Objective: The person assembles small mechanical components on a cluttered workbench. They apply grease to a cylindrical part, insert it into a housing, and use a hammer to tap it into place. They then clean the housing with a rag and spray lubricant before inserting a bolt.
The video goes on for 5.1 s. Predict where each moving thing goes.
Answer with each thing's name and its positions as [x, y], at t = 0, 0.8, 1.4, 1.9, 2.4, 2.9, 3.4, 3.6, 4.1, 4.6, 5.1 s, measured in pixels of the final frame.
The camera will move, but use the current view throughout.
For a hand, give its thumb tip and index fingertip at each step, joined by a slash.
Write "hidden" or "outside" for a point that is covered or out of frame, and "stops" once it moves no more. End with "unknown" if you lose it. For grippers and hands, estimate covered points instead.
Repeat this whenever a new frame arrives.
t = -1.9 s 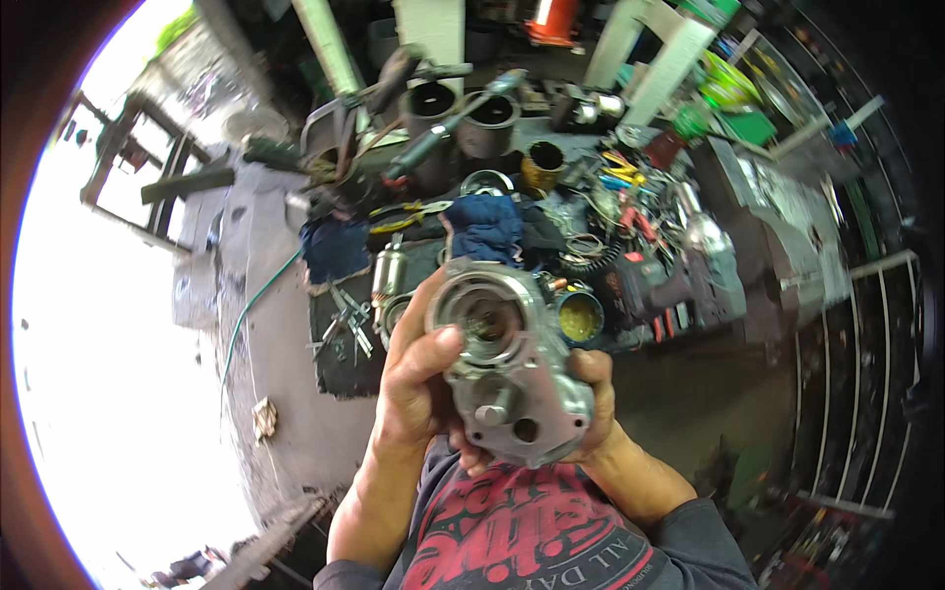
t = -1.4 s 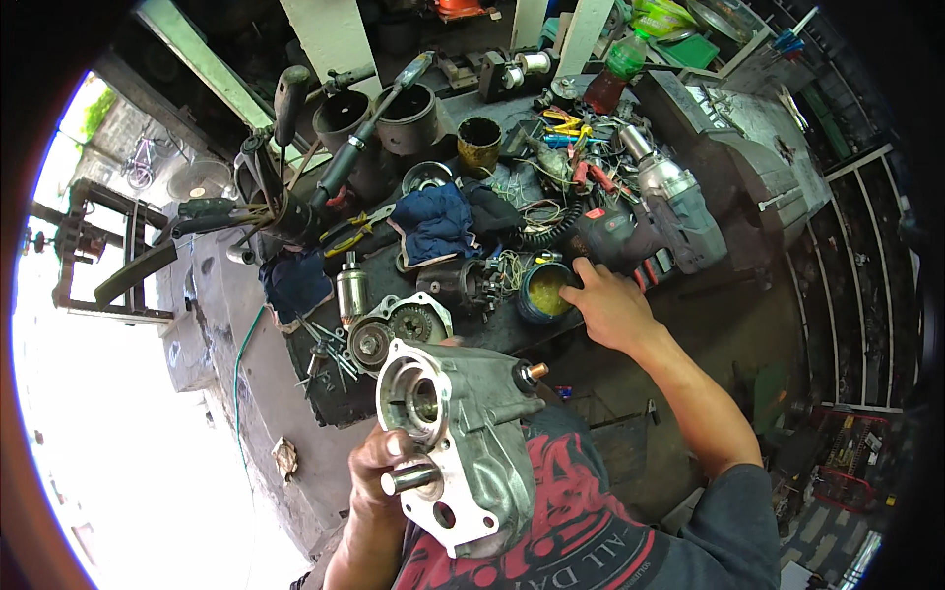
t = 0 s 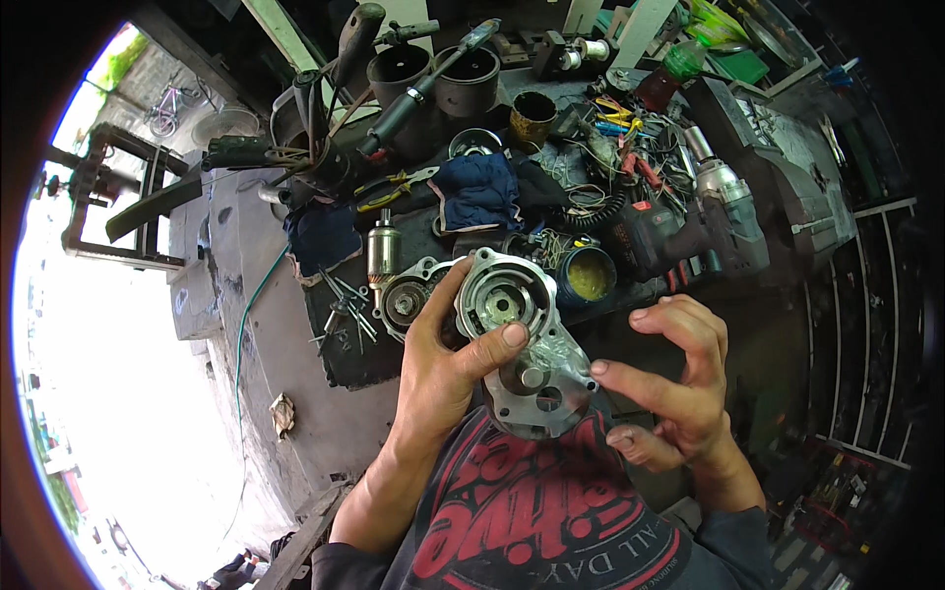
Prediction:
cast aluminium starter housing with shaft: [524, 339] [515, 322] [479, 311] [526, 279] [527, 216] [465, 187] [441, 213] [439, 216] [431, 229] [464, 216] [558, 210]
left hand: [528, 332]/[483, 264] [518, 316]/[476, 259] [437, 331]/[409, 223] [490, 439]/[445, 124] [391, 337]/[408, 86] [305, 311]/[313, 277] [353, 330]/[345, 307] [358, 328]/[351, 306] [373, 316]/[357, 300] [443, 315]/[430, 297] [436, 303]/[432, 298]
right hand: [588, 448]/[596, 377] [530, 472]/[533, 398] [627, 324]/[606, 326] [696, 327]/[543, 281] [650, 253]/[556, 188] [541, 181]/[515, 166] [505, 211]/[496, 186] [495, 226]/[488, 188] [484, 236]/[483, 195] [530, 213]/[517, 187] [598, 240]/[566, 209]

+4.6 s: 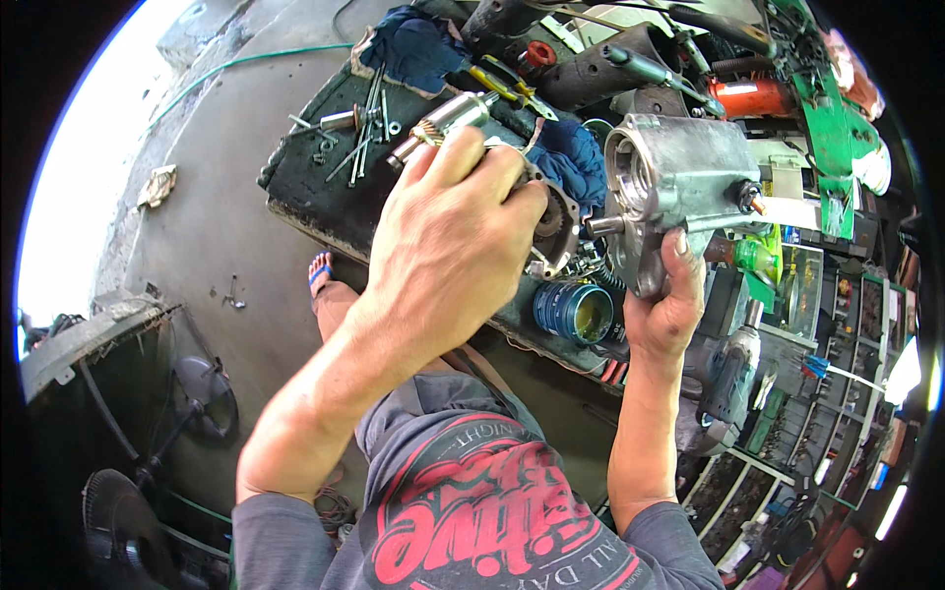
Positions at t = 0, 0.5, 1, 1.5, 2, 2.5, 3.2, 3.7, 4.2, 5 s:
cast aluminium starter housing with shaft: [676, 192] [714, 265] [694, 283] [621, 212] [601, 197] [632, 213] stops
flat metal washer: [549, 218] [555, 217] [561, 215] [564, 203] [583, 237] [601, 254] [631, 311] [638, 326] [640, 323] [639, 289]
left hand: [517, 228]/[531, 201] [513, 210]/[512, 202] [522, 224]/[534, 203] [513, 226]/[535, 204] [534, 250]/[560, 235] [555, 255]/[590, 247] [588, 316]/[614, 304] [591, 323]/[634, 319] [598, 325]/[635, 317] [605, 289]/[633, 279]
right hand: [671, 240]/[666, 212] [685, 306]/[663, 261] [676, 314]/[639, 271] [624, 209]/[578, 218] [594, 189]/[573, 203] [613, 332]/[625, 304] [627, 381]/[651, 327] [621, 394]/[659, 343] [598, 394]/[649, 343] [572, 355]/[595, 329]

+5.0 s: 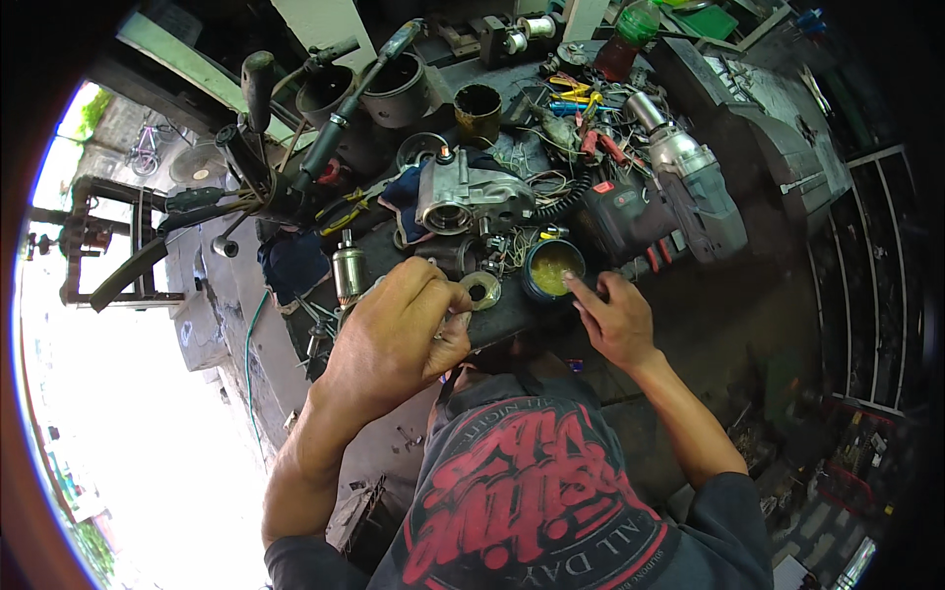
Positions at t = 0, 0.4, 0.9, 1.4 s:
flat metal washer: [478, 291] [460, 281] [422, 320] hidden
left hand: [456, 322]/[457, 300] [438, 310]/[438, 292] [403, 335]/[397, 319] [379, 282]/[371, 271]
right hand: [583, 304]/[568, 276] [559, 290]/[562, 258] [474, 161]/[507, 160] [485, 161]/[509, 163]

